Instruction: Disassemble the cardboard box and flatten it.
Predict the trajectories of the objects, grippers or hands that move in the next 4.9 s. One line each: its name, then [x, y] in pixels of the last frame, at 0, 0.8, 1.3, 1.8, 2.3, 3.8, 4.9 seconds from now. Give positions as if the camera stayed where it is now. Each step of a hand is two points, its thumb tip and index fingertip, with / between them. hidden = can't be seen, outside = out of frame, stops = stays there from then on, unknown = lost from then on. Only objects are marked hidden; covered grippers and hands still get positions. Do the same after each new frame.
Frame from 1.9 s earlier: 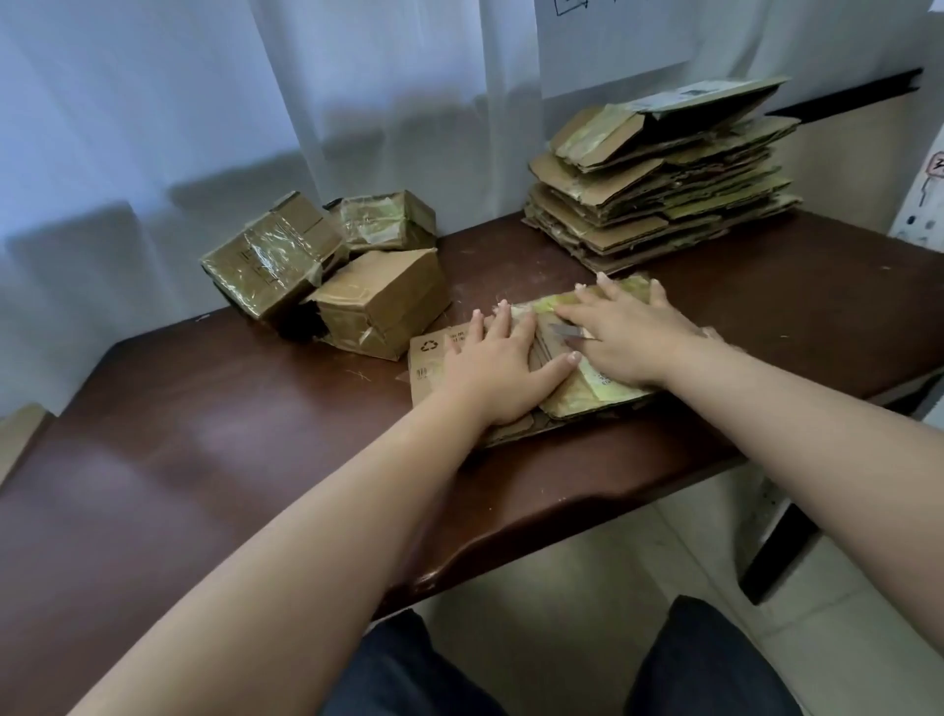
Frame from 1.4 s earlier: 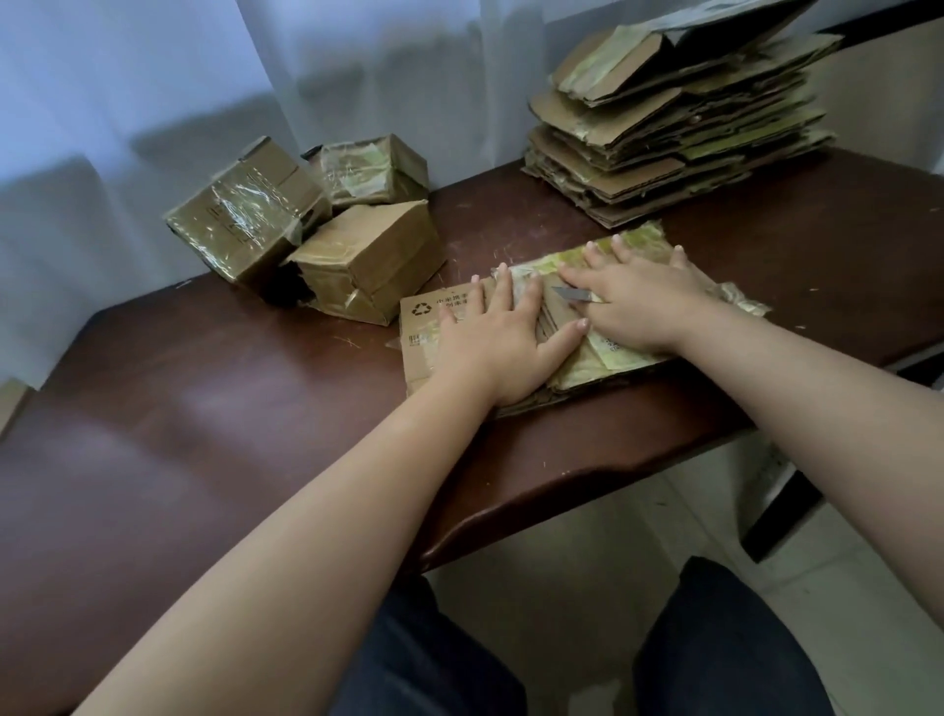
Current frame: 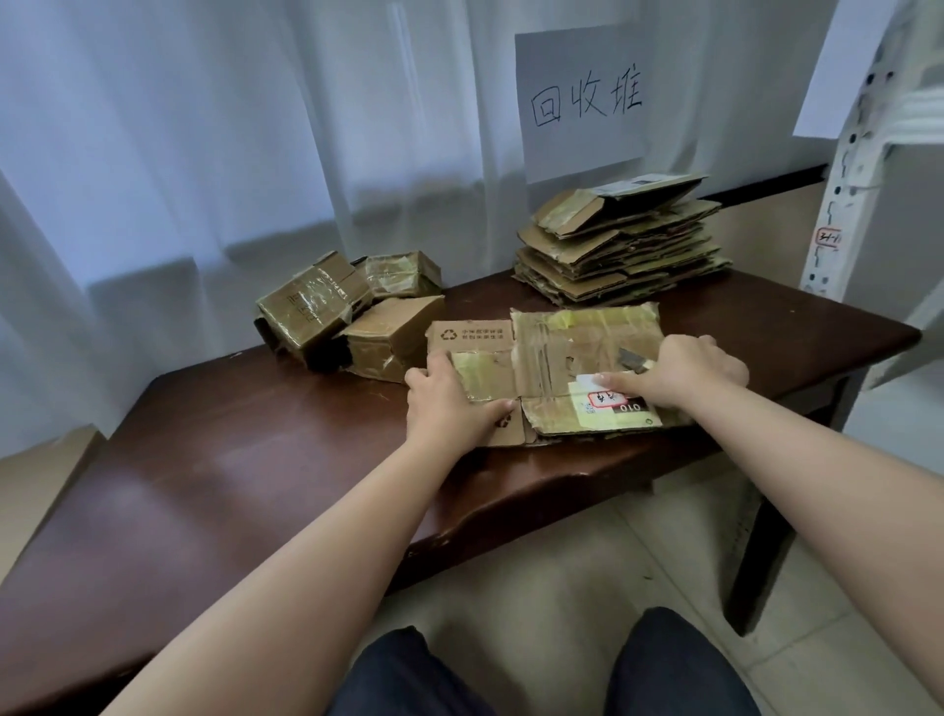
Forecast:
flattened cardboard box with recycling logos: [549, 372] [559, 237] [589, 128] [592, 209] [606, 235] [609, 211] [616, 200]
small yellow-handled knife: [640, 363] [669, 219] hidden hidden hidden [666, 188] [426, 284]
left hand: [517, 400]/[447, 354] [507, 248]/[453, 184] [569, 121]/[524, 93] [595, 194]/[539, 210] [628, 220]/[583, 207] [599, 204]/[592, 198] [321, 327]/[276, 261]
right hand: [592, 373]/[666, 366] [619, 221]/[710, 191] [644, 79]/[707, 83] [656, 171]/[660, 177] [648, 214]/[628, 203] [674, 183]/[669, 178] [428, 281]/[429, 278]

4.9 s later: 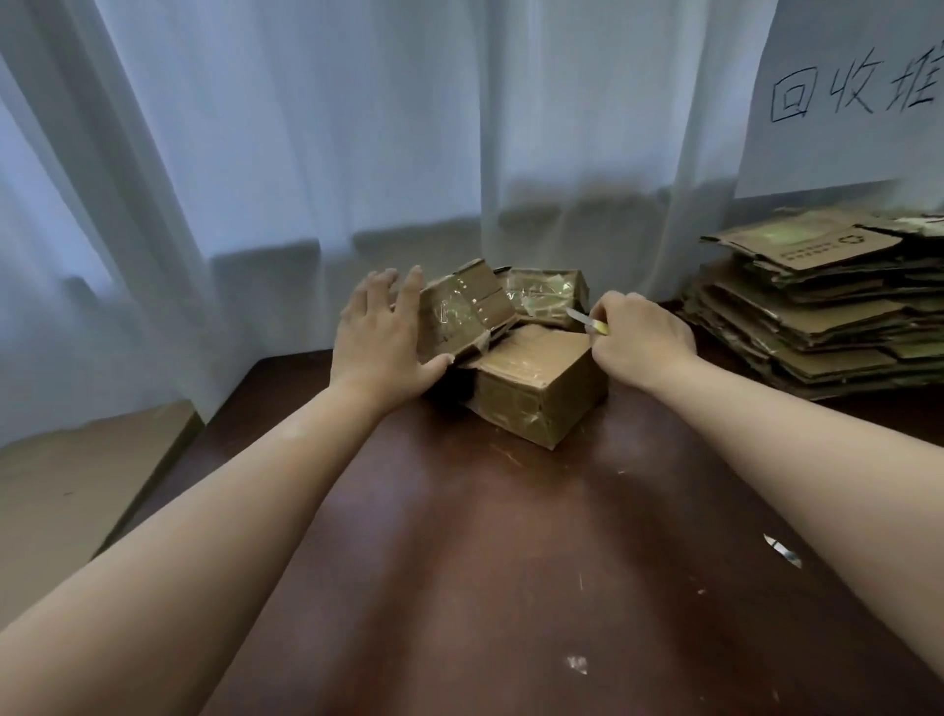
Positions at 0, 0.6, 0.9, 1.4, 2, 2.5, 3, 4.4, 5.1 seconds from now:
small yellow-handled knife: [590, 320] [606, 294] [667, 200] [764, 244] [868, 293] [834, 309] [790, 345] [901, 363] [889, 352]
taped cardboard box with green-white label: [454, 313] [457, 280] [530, 254] [638, 307] [643, 333] [685, 354] [677, 349] [691, 354] [667, 354]
left hand: [450, 356]/[412, 267] [403, 336]/[403, 259] [501, 328]/[493, 217] [632, 391]/[627, 187] [651, 400]/[643, 269] [715, 423]/[688, 294] [728, 418]/[691, 294] [718, 426]/[701, 308] [701, 429]/[685, 311]
right hand: [595, 319]/[593, 312] [581, 273]/[590, 279] [635, 172]/[612, 255] [824, 226]/[786, 257] [848, 319]/[872, 293] [802, 317]/[809, 310] [770, 345]/[754, 333] [932, 354]/[904, 350] [897, 347]/[873, 348]

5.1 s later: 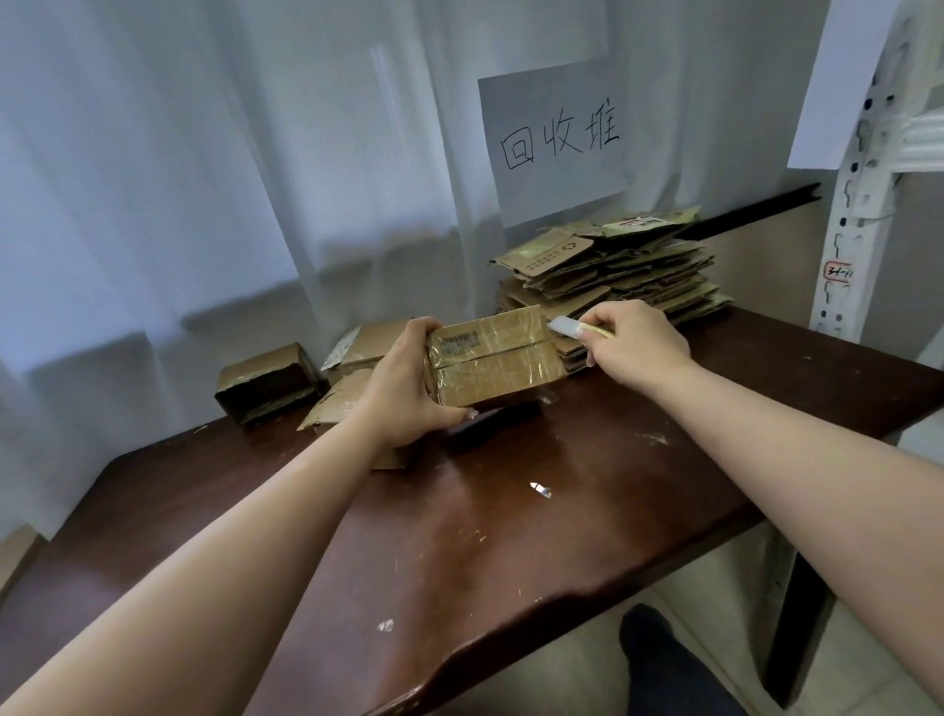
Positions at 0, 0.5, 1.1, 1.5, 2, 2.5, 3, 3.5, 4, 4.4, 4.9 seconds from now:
small yellow-handled knife: [578, 328] [578, 342] [608, 332] [567, 314] [561, 327] [570, 325] [559, 327] [565, 351] [625, 311] [610, 349] [580, 404]
taped cardboard box with green-white label: [494, 359] [490, 364] [497, 341] [495, 341] [498, 351] [513, 369] [512, 370] [513, 366] [553, 400] [542, 416] [521, 401]
left hand: [470, 415]/[441, 329] [478, 417]/[447, 329] [481, 392]/[439, 264] [496, 375]/[426, 253] [508, 395]/[490, 273] [527, 413]/[500, 311] [530, 410]/[500, 309] [525, 406]/[497, 313] [525, 469]/[534, 350] [556, 425]/[530, 371] [529, 442]/[505, 385]
right hand: [579, 323]/[571, 327] [575, 335]/[568, 326] [603, 326]/[601, 334] [551, 309]/[545, 317] [563, 315]/[561, 327] [573, 323]/[562, 318] [571, 325]/[568, 347] [579, 347]/[585, 368] [623, 316]/[626, 323] [599, 357]/[601, 342] [558, 419]/[552, 366]

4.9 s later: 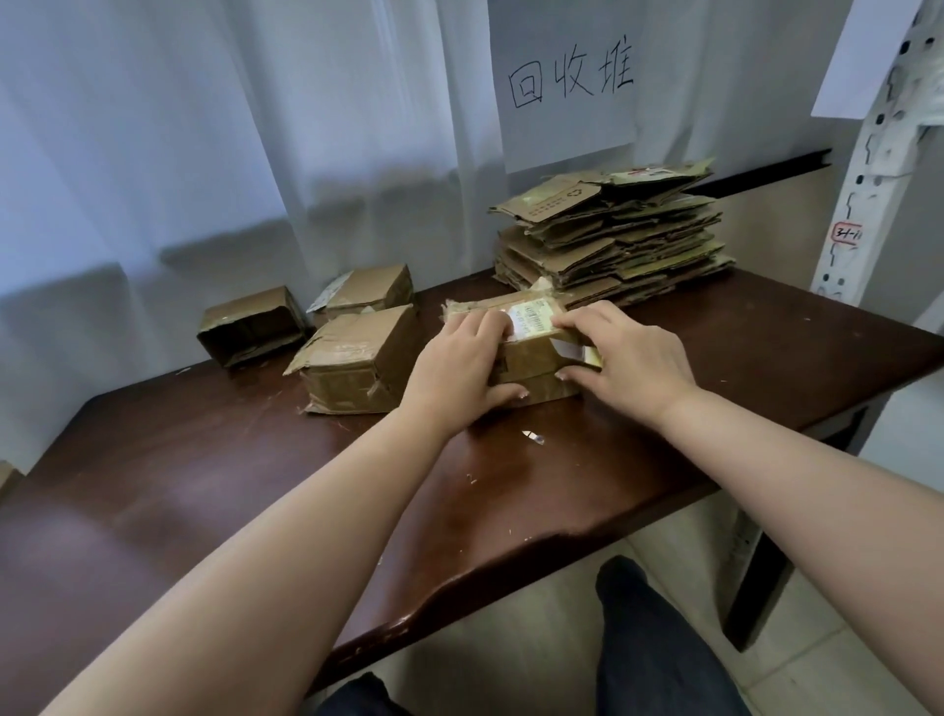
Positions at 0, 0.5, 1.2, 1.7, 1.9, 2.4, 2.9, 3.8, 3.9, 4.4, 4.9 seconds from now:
small yellow-handled knife: [580, 353] [573, 318] [591, 319] [547, 380] [550, 379] [593, 355] [561, 346] [654, 306] [659, 306] [554, 350] [553, 380]
taped cardboard box with green-white label: [519, 348] [516, 338] [510, 337] [510, 338] [509, 338] [514, 346] [517, 344] [534, 381] [532, 387] [538, 398] [531, 400]
left hand: [525, 390]/[503, 331] [528, 338]/[496, 299] [502, 293]/[489, 286] [492, 313]/[501, 314] [493, 321]/[501, 320] [509, 352]/[503, 317] [496, 346]/[502, 311] [509, 444]/[511, 383] [534, 439]/[520, 407] [548, 409]/[510, 341] [558, 422]/[508, 353]
right hand: [556, 367]/[553, 314] [538, 345]/[546, 291] [588, 323]/[582, 304] [555, 377]/[511, 362] [545, 373]/[510, 382] [587, 366]/[552, 369] [531, 347]/[575, 310] [625, 307]/[612, 330] [634, 303]/[622, 326] [546, 355]/[536, 344] [558, 377]/[544, 338]

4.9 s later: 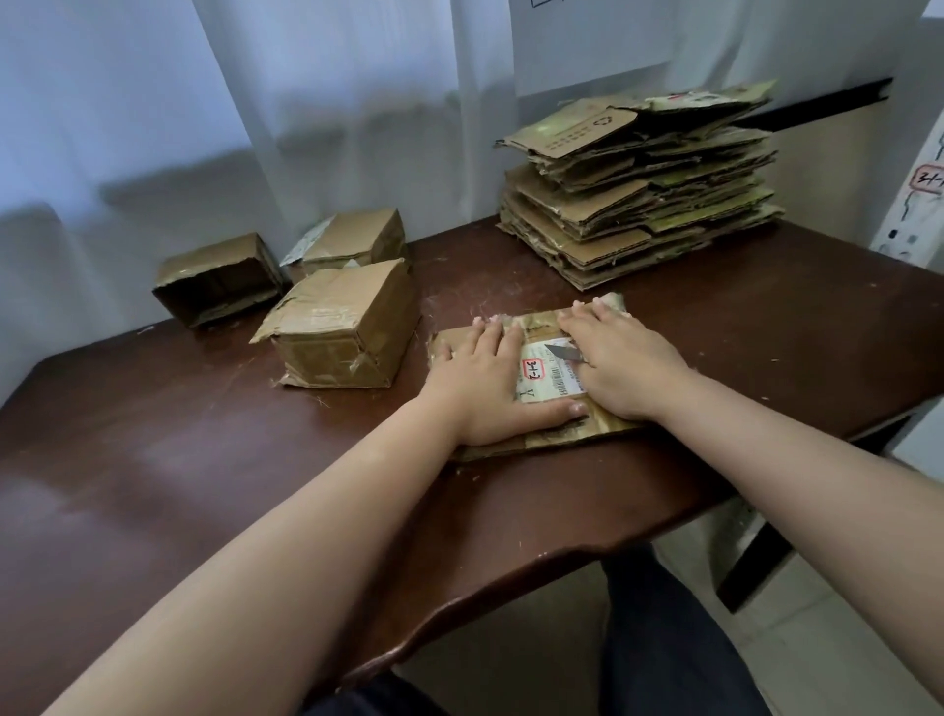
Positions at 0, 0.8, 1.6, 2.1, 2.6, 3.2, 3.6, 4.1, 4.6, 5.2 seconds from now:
small yellow-handled knife: [568, 353] [575, 358] [655, 240] [653, 333] [709, 228] outside [687, 100] [676, 148] [668, 130] [670, 100]
taped cardboard box with green-white label: [543, 376] [540, 360] [567, 345] [546, 341] [578, 211] [625, 13] [607, 155] [604, 179] [605, 165] [597, 122]
left hand: [576, 406]/[516, 320] [551, 399]/[515, 326] [542, 367]/[490, 298] [510, 393]/[454, 332] [554, 271]/[499, 181] [619, 13]/outside [605, 146]/[583, 140] [603, 180]/[598, 153] [607, 160]/[594, 147] [570, 148]/[562, 109]
right hand: [575, 350]/[559, 302] [576, 353]/[552, 303] [643, 234]/[624, 245] [610, 345]/[649, 350] [690, 209]/[735, 197] outside [654, 113]/[690, 93] [661, 141]/[660, 137] [663, 127]/[671, 135] [675, 91]/[680, 85]

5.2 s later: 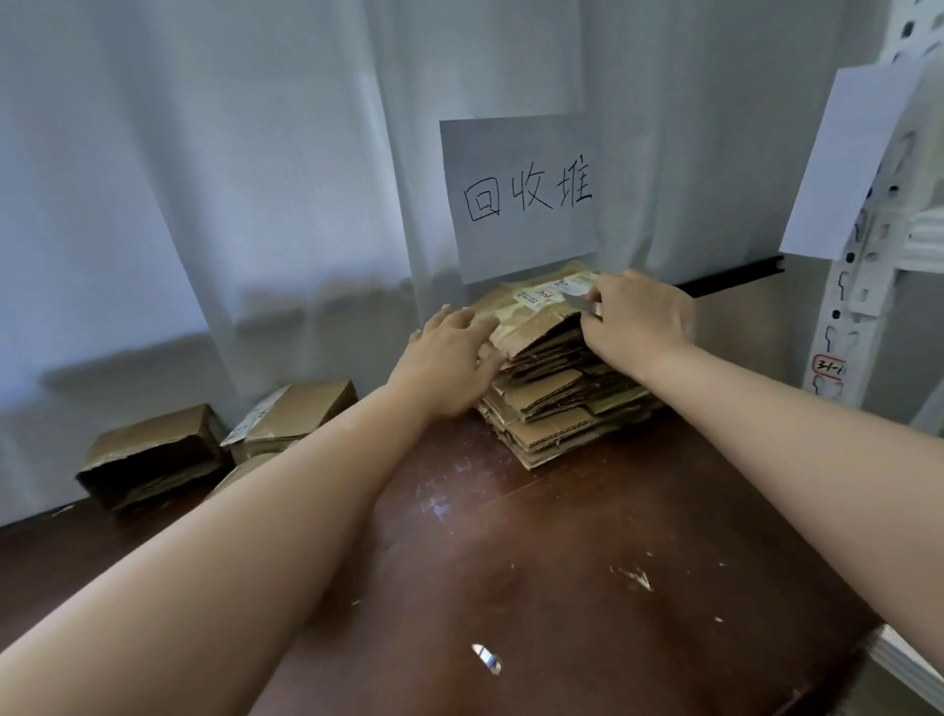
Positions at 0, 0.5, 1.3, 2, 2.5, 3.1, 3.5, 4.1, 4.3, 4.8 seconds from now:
small yellow-handled knife: [587, 306] [495, 359] [342, 449] [331, 442] [416, 431] [491, 424] [495, 479] [493, 491] [487, 493] [438, 551]
taped cardboard box with green-white label: [534, 306] [556, 299] stops
plain brown cardboard box: [243, 472] [243, 472] [264, 527] [286, 580] [195, 569] [176, 538] stops
small taped cardboard box with white label: [292, 418] [292, 418] [292, 418] [412, 423] [387, 456] [423, 443] [418, 480] [419, 487] [421, 485] [419, 477]
left hand: [501, 347]/[494, 309] [230, 455]/[224, 402] [189, 535]/[204, 547] [197, 568]/[211, 526] [127, 533]/[111, 520] [435, 444]/[399, 398] [403, 500]/[404, 454] [414, 500]/[415, 468] [418, 500]/[421, 461] [426, 496]/[421, 459]
right hand: [589, 301]/[594, 293] [471, 369]/[464, 369] [324, 456]/[331, 464] [296, 446]/[321, 490] [384, 424]/[383, 469] [473, 420]/[473, 449] [502, 485]/[494, 508] [499, 489]/[498, 490] [485, 489]/[489, 493] [433, 543]/[442, 558]

